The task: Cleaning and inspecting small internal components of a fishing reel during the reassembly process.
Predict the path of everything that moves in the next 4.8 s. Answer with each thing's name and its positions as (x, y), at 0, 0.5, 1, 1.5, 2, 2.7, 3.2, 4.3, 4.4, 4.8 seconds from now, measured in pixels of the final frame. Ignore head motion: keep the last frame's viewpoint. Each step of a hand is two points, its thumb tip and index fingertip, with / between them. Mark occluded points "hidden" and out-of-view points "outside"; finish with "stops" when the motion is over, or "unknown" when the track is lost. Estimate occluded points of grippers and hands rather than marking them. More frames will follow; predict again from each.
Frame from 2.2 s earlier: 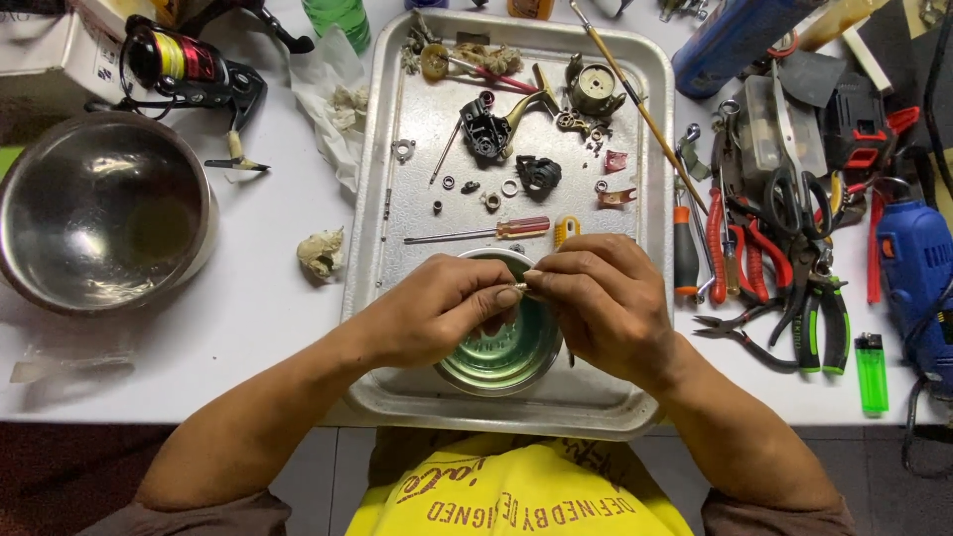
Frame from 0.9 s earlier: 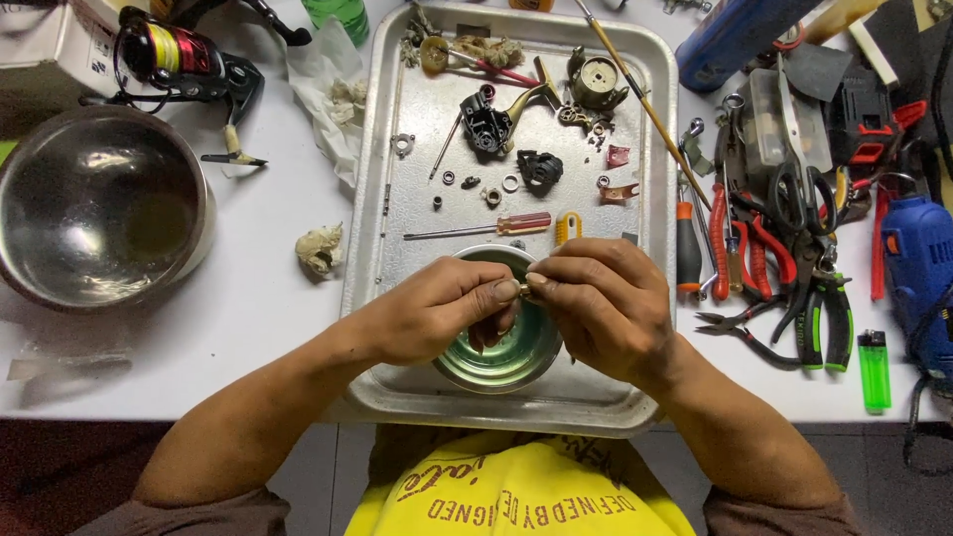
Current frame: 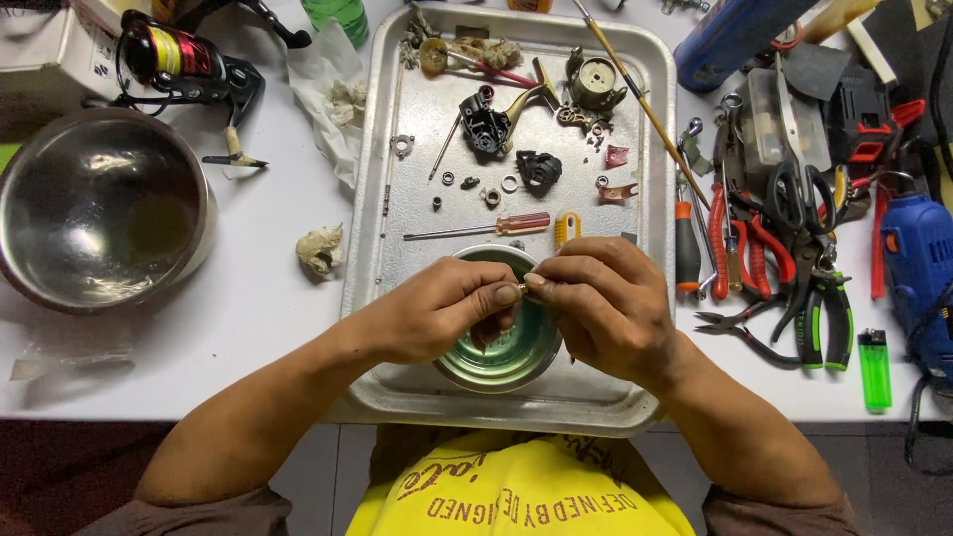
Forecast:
left hand: (514, 282)/(507, 327) (514, 284)/(507, 333) (512, 284)/(503, 330) (510, 284)/(504, 314) (513, 282)/(507, 314) (515, 279)/(501, 324) (514, 276)/(497, 330) (514, 287)/(493, 339) (515, 288)/(494, 341) (510, 292)/(496, 321)
right hand: (538, 283)/(527, 286) (538, 291)/(524, 296) (532, 283)/(520, 286) (528, 280)/(524, 281) (525, 279)/(511, 280) (529, 272)/(507, 275) (533, 289)/(531, 300) (536, 292)/(536, 308) (540, 292)/(536, 307) (529, 279)/(517, 283)

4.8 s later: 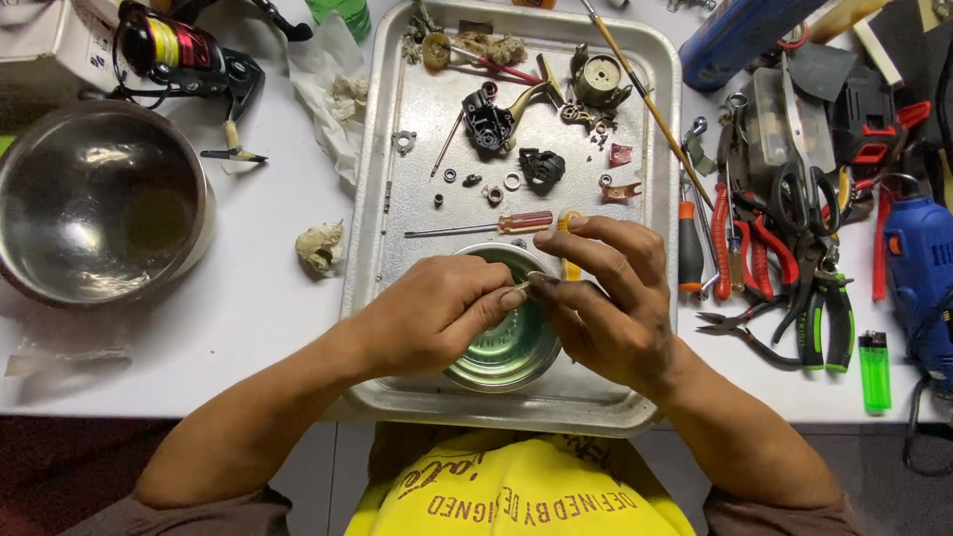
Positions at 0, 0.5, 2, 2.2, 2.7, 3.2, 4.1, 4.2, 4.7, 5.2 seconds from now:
small brass pinion shaft: (524, 286) (521, 288) (530, 295) (530, 296) (530, 298) (530, 298) (533, 286) (532, 285) (527, 263) (539, 272)
small dark sandpaper scrap: (536, 277) hidden (533, 281) (533, 283) (533, 288) (536, 282) (572, 257) (578, 259) (561, 263) (536, 275)
left hand: (515, 291)/(500, 320) (524, 298)/(507, 300) (515, 304)/(513, 319) (531, 316)/(521, 305) (519, 306)/(518, 323) (514, 299)/(512, 338) (520, 295)/(515, 309) (518, 294)/(511, 309) (514, 279)/(512, 274) (520, 284)/(523, 271)
right hand: (534, 279)/(523, 282) (530, 274)/(521, 277) (558, 307)/(545, 310) (554, 296)/(536, 295) (560, 308)/(538, 304) (562, 312)/(537, 306) (577, 284)/(584, 258) (600, 276)/(594, 267) (566, 264)/(566, 251) (541, 278)/(543, 263)

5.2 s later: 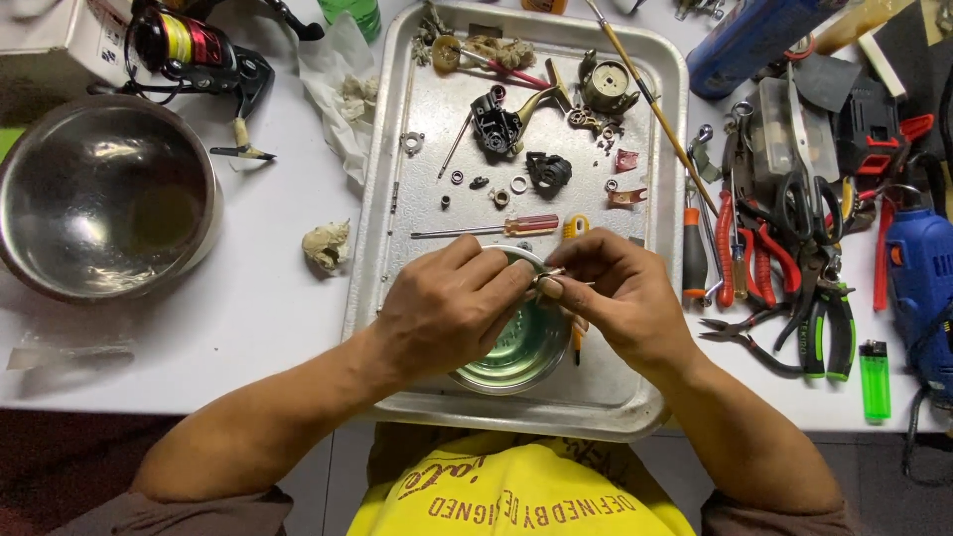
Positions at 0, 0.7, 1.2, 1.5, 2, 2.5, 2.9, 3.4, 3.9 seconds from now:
right hand: (547, 281)/(549, 266) (557, 284)/(542, 282) (550, 293)/(541, 295) (552, 293)/(545, 300) (554, 277)/(543, 303) (549, 286)/(537, 295) stops

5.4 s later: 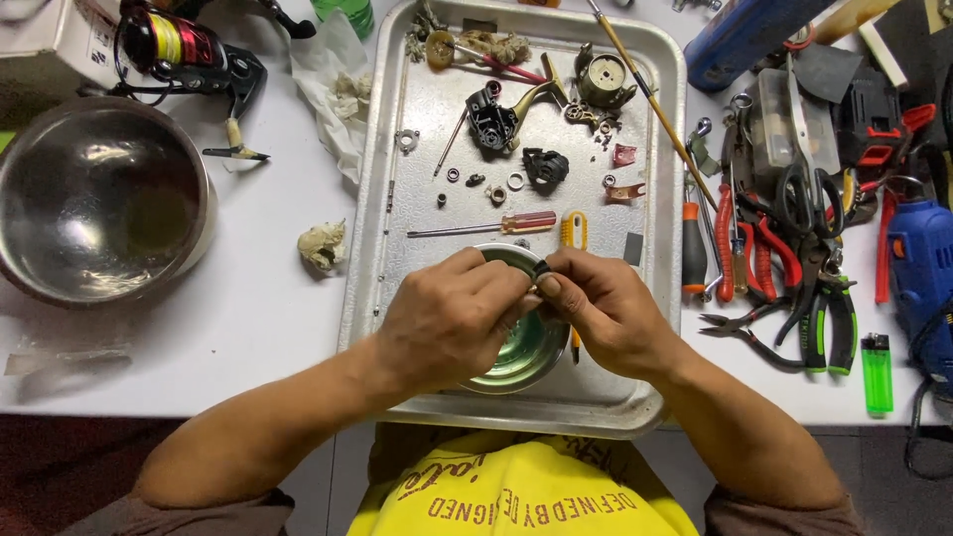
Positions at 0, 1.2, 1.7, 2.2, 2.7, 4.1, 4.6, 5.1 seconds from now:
small brass pinion shaft: (533, 287) (548, 287) (538, 289) (546, 291) (538, 294) (485, 305) stops
small dark sandpaper scrap: (541, 268) (539, 283) (544, 277) (539, 285) (539, 286) (600, 287) stops
left hand: (527, 295)/(521, 297) (535, 305)/(528, 298) (536, 304)/(531, 295) (531, 303)/(529, 297) (525, 300)/(521, 301) (483, 319)/(469, 315) (472, 315)/(466, 295) (474, 312)/(467, 300)
right hand: (549, 278)/(525, 301) (545, 296)/(534, 296) (554, 282)/(542, 303) (543, 296)/(537, 306) (543, 298)/(539, 307) (629, 267)/(647, 252) (520, 323)/(530, 301) (492, 326)/(482, 293)

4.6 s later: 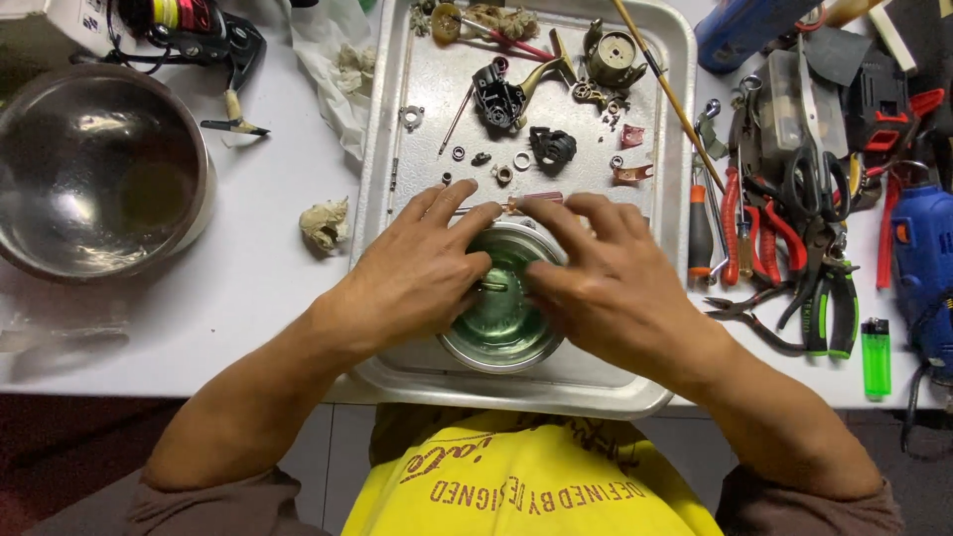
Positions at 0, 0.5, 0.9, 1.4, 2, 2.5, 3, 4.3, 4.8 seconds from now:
small brass pinion shaft: (493, 284) (495, 284) (501, 278) (503, 282) (507, 279) (520, 269) (533, 255) hidden hidden
white tissue sheet: (334, 69) (334, 69) (334, 69) (334, 69) (334, 69) (321, 50) (351, 60) (553, 252) (563, 263)
left hand: (477, 295)/(471, 275) (479, 292)/(472, 280) (496, 290)/(480, 276) (494, 303)/(479, 282) (362, 105)/(335, 94) (324, 94)/(307, 97) (294, 66)/(282, 32) (533, 258)/(521, 230) (530, 258)/(534, 254)
right hand: (527, 302)/(537, 281) (497, 306)/(487, 273) (504, 288)/(524, 276) (504, 289)/(514, 277) (520, 289)/(523, 266) (528, 275)/(539, 254) (538, 269)/(551, 243) (559, 272)/(569, 223) (555, 274)/(551, 240)

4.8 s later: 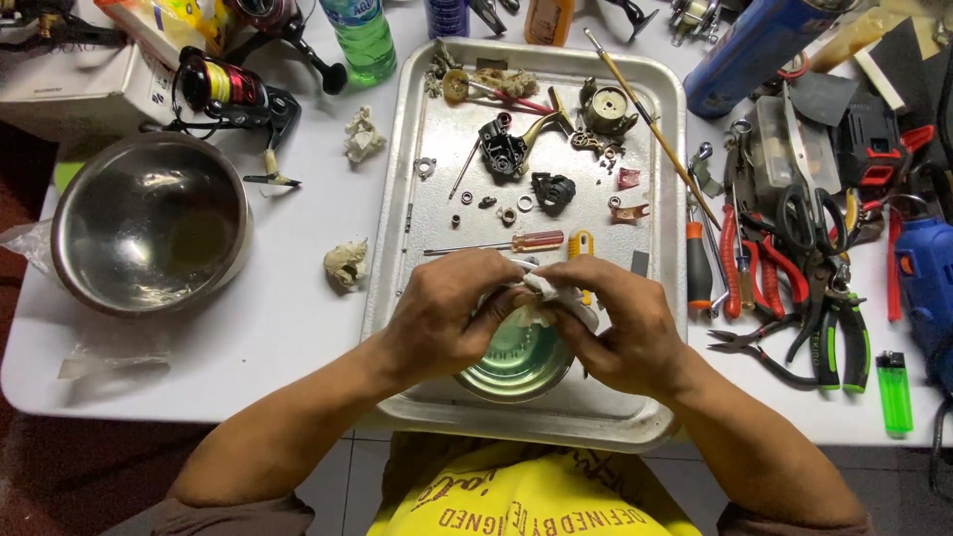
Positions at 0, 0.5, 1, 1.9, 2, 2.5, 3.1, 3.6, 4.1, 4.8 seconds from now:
white tissue sheet: (551, 295) (542, 275) (539, 296) (530, 278) (525, 275) (544, 300) (529, 270) (528, 287) (537, 262) (525, 305)
left hand: (524, 291)/(528, 286) (515, 275)/(511, 266) (539, 318)/(531, 285) (510, 283)/(513, 264) (509, 282)/(511, 260) (533, 311)/(535, 313) (515, 285)/(518, 258) (509, 292)/(512, 261) (508, 271)/(512, 246) (520, 303)/(523, 299)
right hand: (547, 305)/(542, 274) (555, 288)/(566, 231) (558, 298)/(554, 287) (556, 293)/(557, 245) (574, 285)/(581, 238) (553, 297)/(548, 298) (555, 286)/(547, 255) (555, 287)/(549, 265) (586, 258)/(580, 241) (538, 297)/(538, 291)

